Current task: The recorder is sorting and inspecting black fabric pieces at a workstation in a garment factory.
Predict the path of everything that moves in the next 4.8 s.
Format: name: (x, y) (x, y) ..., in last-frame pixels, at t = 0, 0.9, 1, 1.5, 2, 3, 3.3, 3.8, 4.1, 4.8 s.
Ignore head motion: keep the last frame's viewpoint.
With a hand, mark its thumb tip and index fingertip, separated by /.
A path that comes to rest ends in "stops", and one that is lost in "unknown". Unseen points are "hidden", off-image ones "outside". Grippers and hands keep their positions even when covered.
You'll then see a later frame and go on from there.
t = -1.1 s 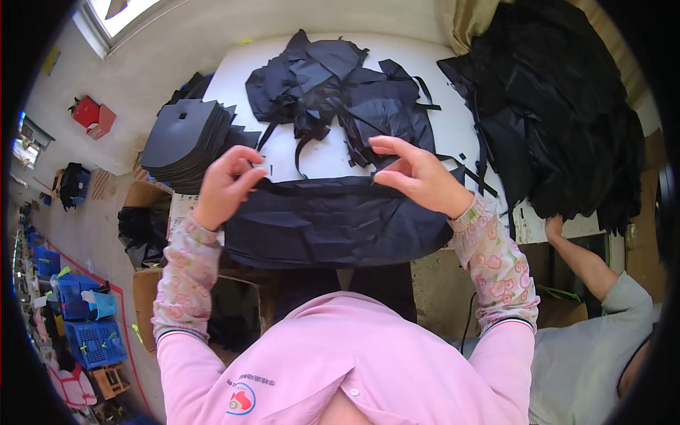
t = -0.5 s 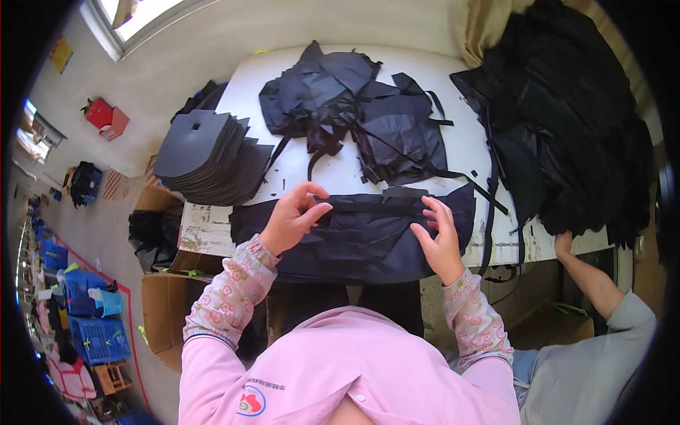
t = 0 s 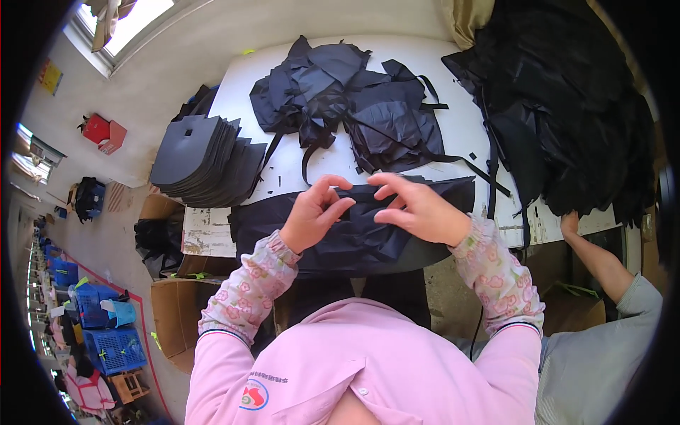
black fabric panel with strap: (356, 232) (335, 237) (333, 233) (328, 233) (351, 228) (403, 239) (374, 266) (333, 233) (322, 229) (322, 229)
dark gray slotted foam pad: (184, 150) (184, 150) (184, 150) (182, 144) (297, 136) (355, 227) (372, 204) (417, 221) (416, 223) (410, 230)
left hand: (351, 204)/(348, 189) (333, 191)/(330, 177) (256, 158)/(242, 144) (201, 161)/(192, 154) (247, 180)/(250, 154) (343, 200)/(340, 189) (316, 183)/(311, 176) (193, 201)/(192, 204) (310, 182)/(308, 161) (393, 210)/(410, 195)
right hand: (382, 218)/(372, 183) (364, 214)/(360, 205) (373, 202)/(371, 203) (380, 202)/(379, 205) (377, 158)/(379, 158) (359, 191)/(347, 187) (381, 198)/(364, 176) (429, 199)/(418, 174) (426, 199)/(419, 173) (423, 202)/(415, 174)

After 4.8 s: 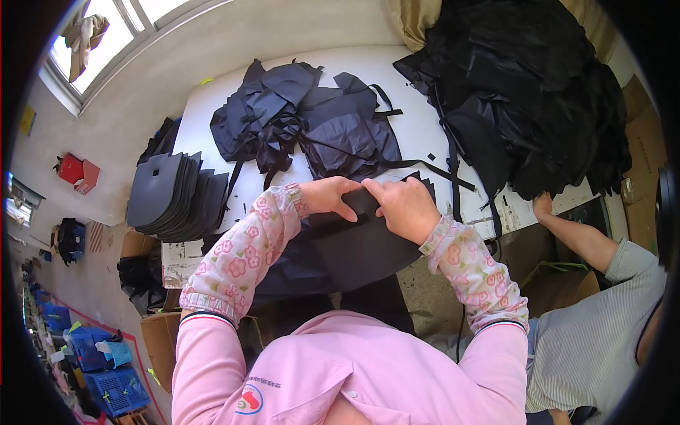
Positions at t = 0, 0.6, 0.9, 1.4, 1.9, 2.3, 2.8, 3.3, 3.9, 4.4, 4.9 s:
dark gray slotted foam pad: (367, 242) (378, 241) (379, 235) (373, 239) (373, 239) (373, 239) (373, 239) (373, 239) (373, 239) (373, 239) hidden
black fabric panel with strap: (348, 138) (348, 138) (348, 138) (347, 122) (299, 138) (218, 103) (241, 164) (276, 301) (321, 249) (315, 250) (279, 258)
left hand: (354, 223)/(370, 206) (368, 221)/(367, 182) (369, 271)/(370, 227) (371, 271)/(372, 227) (317, 139)/(275, 110) (256, 91)/(235, 63) (198, 148)/(186, 130) (184, 288)/(180, 281) (239, 240)/(228, 230) (215, 237)/(212, 229) (217, 233)/(215, 240)
right hand: (383, 211)/(371, 185) (395, 202)/(388, 175) (382, 177)/(380, 158) (334, 149)/(332, 138) (258, 111)/(257, 72) (262, 119)/(207, 64) (403, 105)/(359, 101) (447, 294)/(437, 295) (441, 202)/(440, 195) unknown

